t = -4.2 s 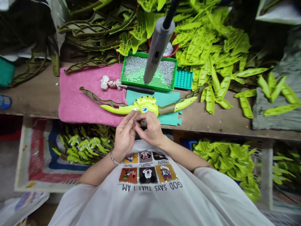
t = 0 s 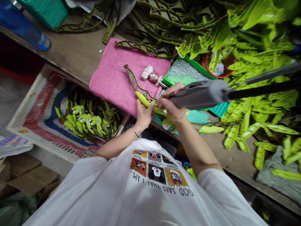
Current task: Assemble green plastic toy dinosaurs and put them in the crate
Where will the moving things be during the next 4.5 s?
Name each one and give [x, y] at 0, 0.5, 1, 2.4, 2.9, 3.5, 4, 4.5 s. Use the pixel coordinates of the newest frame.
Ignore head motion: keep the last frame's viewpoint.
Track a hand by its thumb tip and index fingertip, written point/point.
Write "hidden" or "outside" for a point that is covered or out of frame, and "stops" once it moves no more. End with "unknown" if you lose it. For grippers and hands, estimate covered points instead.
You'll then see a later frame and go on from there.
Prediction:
green dinosaur toy bow: [166, 114] [170, 116] [174, 119] [173, 114] [174, 109] [165, 109] [160, 106] [158, 104]
gray electric screwdriver: [198, 95] [225, 114] [250, 117] [237, 141] [261, 145] [298, 151] [263, 148] [253, 137]
left hand: [157, 101]/[146, 100] [158, 102]/[146, 100] [158, 102]/[146, 99] [172, 127]/[166, 119] [168, 124]/[166, 119] [158, 125]/[166, 109] [176, 125]/[180, 114] [175, 124]/[182, 110]
right hand: [161, 100]/[167, 94] [184, 109]/[189, 105] [206, 108]/[211, 102] [191, 130]/[182, 134] unknown

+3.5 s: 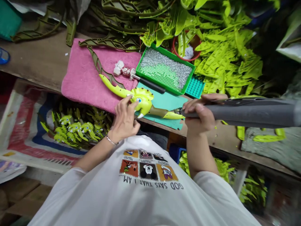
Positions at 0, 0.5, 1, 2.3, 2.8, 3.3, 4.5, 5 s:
green dinosaur toy bow: [142, 102] [140, 100] [137, 98] [136, 95] [138, 97] [138, 95] [125, 95] [125, 94]
gray electric screwdriver: [242, 113] [224, 118] [212, 110] hidden [191, 98] [192, 93] [200, 50] [201, 84]
left hand: [139, 118]/[142, 101] [158, 115]/[160, 104] [157, 114]/[161, 100] [149, 108]/[144, 90] [149, 108]/[145, 90] [145, 110]/[143, 86] [152, 108]/[148, 96] unknown
right hand: [200, 106]/[204, 100] [187, 113]/[186, 111] [177, 112]/[179, 106] unknown

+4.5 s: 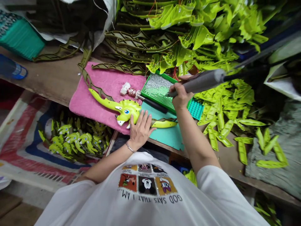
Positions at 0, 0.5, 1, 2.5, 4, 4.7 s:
green dinosaur toy bow: [129, 112] [129, 112] [128, 111] [122, 109] [122, 110] [95, 142]
gray electric screwdriver: [200, 83] [204, 117] hidden hidden [209, 96] [190, 90]
right hand: [178, 81]/[180, 85] [169, 117]/[172, 110] unknown

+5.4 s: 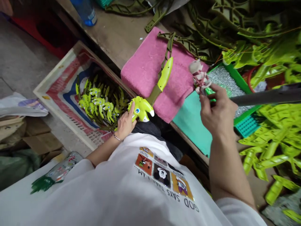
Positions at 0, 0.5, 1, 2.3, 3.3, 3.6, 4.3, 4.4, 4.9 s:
green dinosaur toy bow: [141, 110] [143, 109] [140, 112] [134, 109] [147, 121] [145, 127] [150, 127] [147, 123] [137, 109]
hammer with cloth-wrapped head: [206, 95] [177, 108] [186, 109] [192, 93] [190, 100] stops
left hand: [135, 117]/[132, 102] [136, 118]/[134, 102] [130, 121]/[132, 103] [125, 119]/[126, 101] [133, 130]/[140, 101] [166, 110]/[168, 108] [139, 103]/[146, 102] [140, 120]/[143, 117] [126, 112]/[119, 112]
right hand: [200, 97]/[203, 86] [173, 114]/[166, 100] [180, 112]/[180, 95] [186, 96]/[188, 83] [175, 106]/[170, 81] [165, 117]/[161, 96] [181, 113]/[173, 89] [189, 109]/[177, 85] [171, 110]/[176, 87]

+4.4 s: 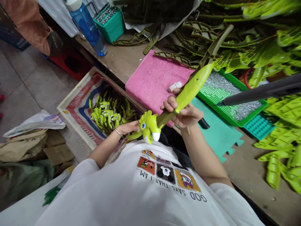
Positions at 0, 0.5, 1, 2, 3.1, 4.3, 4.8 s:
green dinosaur toy bow: [149, 126] [140, 114] [155, 102] [179, 84] [177, 100] [112, 118] [116, 122]
left hand: [143, 124]/[147, 122] [131, 118]/[125, 119] [155, 119]/[148, 97] [182, 109]/[177, 102] [186, 119]/[181, 115] [120, 121]/[118, 120] [119, 121]/[120, 122]
right hand: [181, 109]/[170, 91] [167, 111]/[170, 93] [237, 116]/[225, 114] [269, 83]/[262, 82] [188, 106]/[188, 106] [170, 121]/[171, 114] [172, 125]/[174, 120]

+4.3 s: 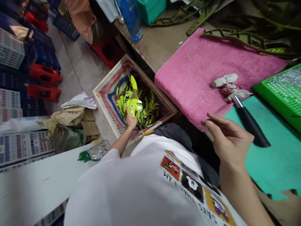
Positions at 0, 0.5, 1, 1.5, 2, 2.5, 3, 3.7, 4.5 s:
green dinosaur half-shell with olive limb: hidden hidden hidden hidden hidden hidden [224, 78] [254, 139] [256, 137]
left hand: [142, 112]/[140, 110] [141, 111]/[141, 112] [139, 110]/[139, 110] [134, 85]/[130, 80] unknown
right hand: [204, 122]/[207, 114] [206, 128]/[209, 123] [203, 127]/[208, 123] [205, 123]/[203, 121] [235, 144]/[225, 135] outside outside outside [281, 164]/[289, 166]

